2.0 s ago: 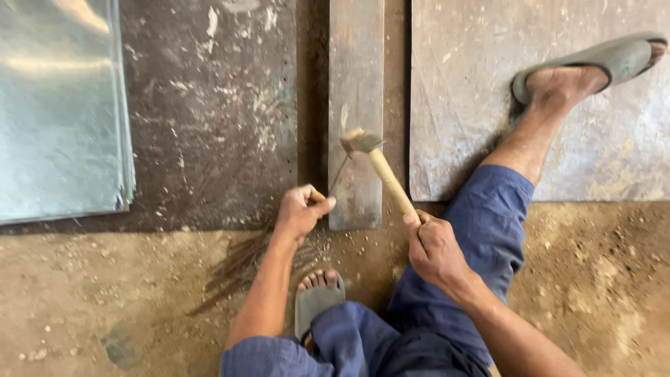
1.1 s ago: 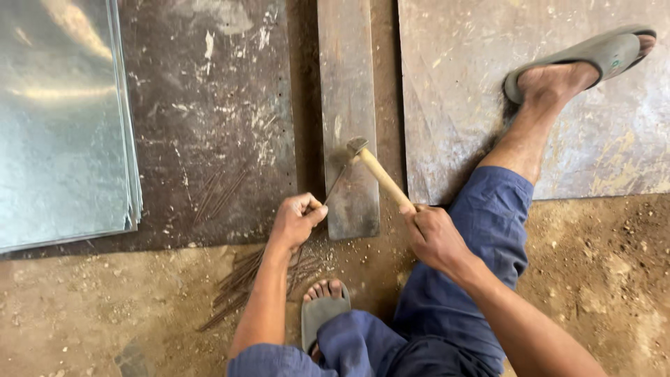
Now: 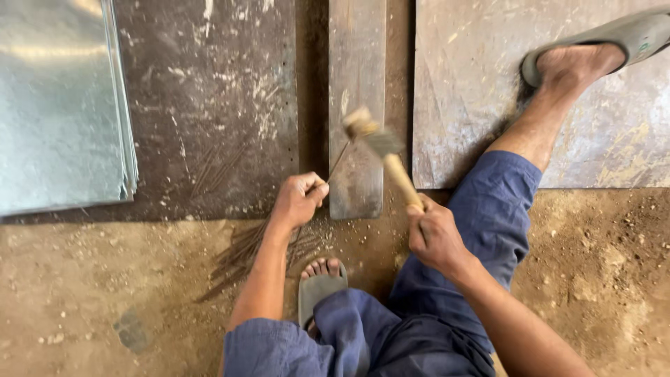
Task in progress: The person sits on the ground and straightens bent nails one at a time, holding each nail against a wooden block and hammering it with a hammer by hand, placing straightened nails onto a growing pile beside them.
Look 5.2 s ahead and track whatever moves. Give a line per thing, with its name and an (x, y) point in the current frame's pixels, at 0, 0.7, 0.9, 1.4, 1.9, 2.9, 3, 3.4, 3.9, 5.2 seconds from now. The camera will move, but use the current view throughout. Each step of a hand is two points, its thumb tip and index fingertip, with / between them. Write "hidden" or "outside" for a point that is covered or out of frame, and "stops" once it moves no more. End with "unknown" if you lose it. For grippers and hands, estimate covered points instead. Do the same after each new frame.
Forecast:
hammer with wooden handle: (392, 164) (383, 161) (380, 176) (384, 170) (384, 171) (392, 184) (392, 183) (391, 184) (400, 169) (392, 168)
long rusty nail: (337, 162) (337, 164) (334, 168) (338, 168) (337, 167) (191, 155) stops
long rusty nail: hidden hidden hidden hidden hidden hidden hidden (223, 253) (343, 157) (339, 158)
left hand: (326, 186)/(323, 192) (326, 184)/(323, 186) (326, 183)/(322, 187) (331, 187)/(324, 189) (331, 188)/(326, 193) (209, 212)/(201, 212) (220, 245)/(214, 246) (208, 264)/(201, 263) (328, 175)/(324, 176) (325, 177)/(323, 179)
right hand: (408, 200)/(418, 222) (399, 206)/(417, 228) (402, 212)/(414, 228) (404, 204)/(417, 226) (408, 211)/(423, 235) (408, 220)/(418, 243) (408, 221)/(415, 243) (406, 221)/(413, 243) (419, 217)/(420, 236) (415, 216)/(420, 232)

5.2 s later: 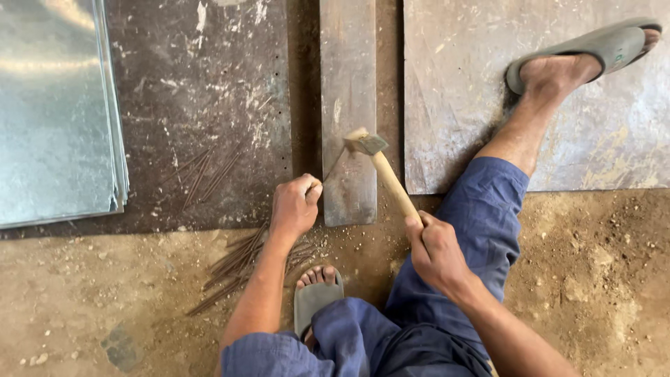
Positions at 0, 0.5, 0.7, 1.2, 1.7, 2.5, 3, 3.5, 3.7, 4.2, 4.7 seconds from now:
hammer with wooden handle: (386, 175) (393, 185) (388, 160) (385, 178) (401, 154) (381, 164) (376, 184) (389, 152) (380, 170) (369, 196) (385, 170)
long rusty nail: (333, 167) (331, 167) (334, 165) (330, 170) (335, 164) (329, 170) (328, 173) (334, 163) (329, 171) (324, 178) (332, 167)
right hand: (410, 221)/(416, 238) (407, 216)/(407, 225) (405, 206)/(410, 225) (404, 213)/(419, 236) (417, 204)/(414, 217) (399, 202)/(417, 225) (401, 219)/(409, 233) (406, 197)/(413, 217) (400, 208)/(414, 230) (396, 225)/(403, 236) (404, 213)/(415, 232)

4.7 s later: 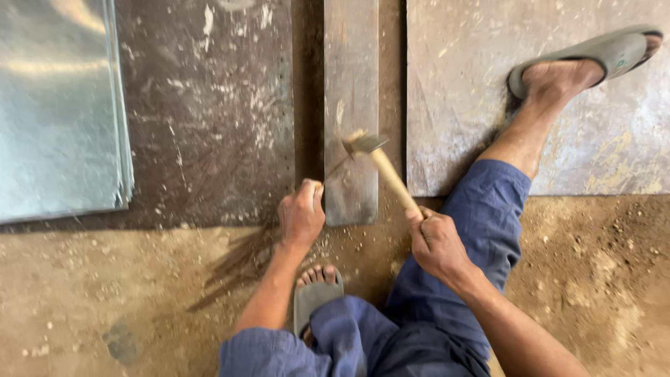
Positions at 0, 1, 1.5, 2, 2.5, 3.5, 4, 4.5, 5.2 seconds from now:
hammer with wooden handle: (387, 172) (384, 176) (380, 181) (383, 170) (388, 174) (359, 205) (359, 205) (359, 205) (379, 165)
long rusty nail: (335, 169) (335, 172) (332, 173) (329, 179) (329, 175) (349, 174) hidden hidden (333, 160)
left hand: (320, 188)/(318, 186) (311, 189)/(315, 181) (309, 188)/(316, 182) (303, 196)/(307, 191) (309, 192)/(311, 198) (364, 211)/(369, 208) (343, 231)/(346, 226) (355, 235)/(358, 229) (322, 187)/(319, 188)
right hand: (406, 216)/(417, 235) (412, 213)/(423, 235) (402, 221)/(419, 243) (406, 214)/(416, 235) (407, 212)/(415, 234) (387, 223)/(384, 217) unknown

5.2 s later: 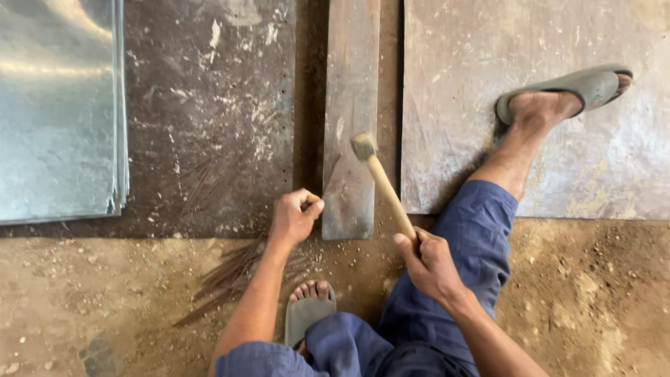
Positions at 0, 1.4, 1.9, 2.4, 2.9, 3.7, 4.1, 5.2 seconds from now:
hammer with wooden handle: (382, 183) (390, 172) (377, 179) (376, 209) (385, 181) (370, 204) (369, 200) (382, 199)
long rusty nail: (331, 176) (334, 176) (330, 184) (327, 192) (333, 179) (327, 191) (330, 193) (330, 195)
right hand: (401, 239)/(405, 250) (411, 229)/(414, 248) (405, 227)/(416, 249) (402, 248)/(409, 262) (410, 230)/(414, 250) (401, 246)/(410, 266) (402, 246)/(414, 266) (409, 240)/(423, 263)

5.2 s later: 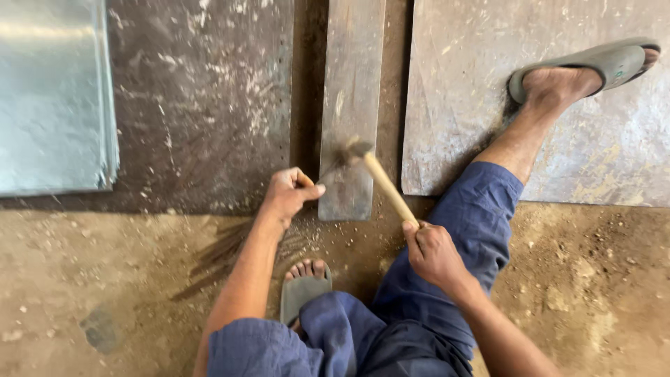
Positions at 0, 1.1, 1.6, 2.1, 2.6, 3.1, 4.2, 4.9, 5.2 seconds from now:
hammer with wooden handle: (382, 180) (377, 180) (383, 168) (396, 174) (386, 161) (381, 166) (394, 180) stops
long rusty nail: hidden hidden hidden hidden hidden hidden hidden (245, 271) (223, 227)
left hand: (323, 188)/(312, 186) (317, 184)/(312, 183) (315, 185)/(310, 185) (313, 180)/(307, 181) (312, 179)/(308, 184) (308, 176)/(309, 182) (236, 254)/(224, 241) (220, 276)/(217, 273) (222, 250)/(220, 248)
right hand: (409, 221)/(422, 245) (407, 226)/(417, 247) (410, 220)/(420, 245) (410, 222)/(416, 246) (409, 218)/(416, 244) (406, 218)/(415, 241) (403, 224)/(407, 247) stops

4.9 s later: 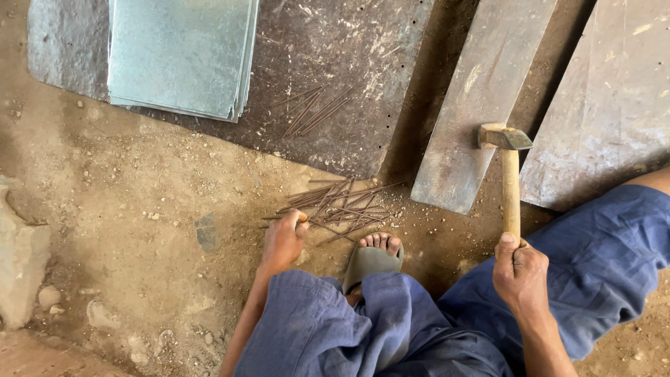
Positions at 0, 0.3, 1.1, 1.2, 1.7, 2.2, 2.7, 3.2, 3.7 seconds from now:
hammer with wooden handle: (510, 180) (509, 178) (515, 158) (510, 154) (494, 182) (533, 142) (493, 169) (522, 163) (495, 159)
long rusty nail: (327, 227) (320, 182) (448, 141) (446, 143) (438, 149) (444, 143) (429, 157) (439, 148) (428, 152)
left hand: (305, 225)/(303, 221) (314, 203)/(312, 200) (426, 164)/(418, 164) (426, 164)/(418, 164) (426, 163)/(419, 163) (416, 170)/(411, 170) (413, 170)/(409, 170) stops
right hand: (505, 232)/(500, 257) (505, 233)/(502, 258) (521, 227)/(517, 239) (517, 223)/(515, 242) (508, 238)/(506, 252) (533, 225)/(526, 254) (513, 226)/(519, 254) (522, 228)/(514, 251) (512, 224)/(511, 249)

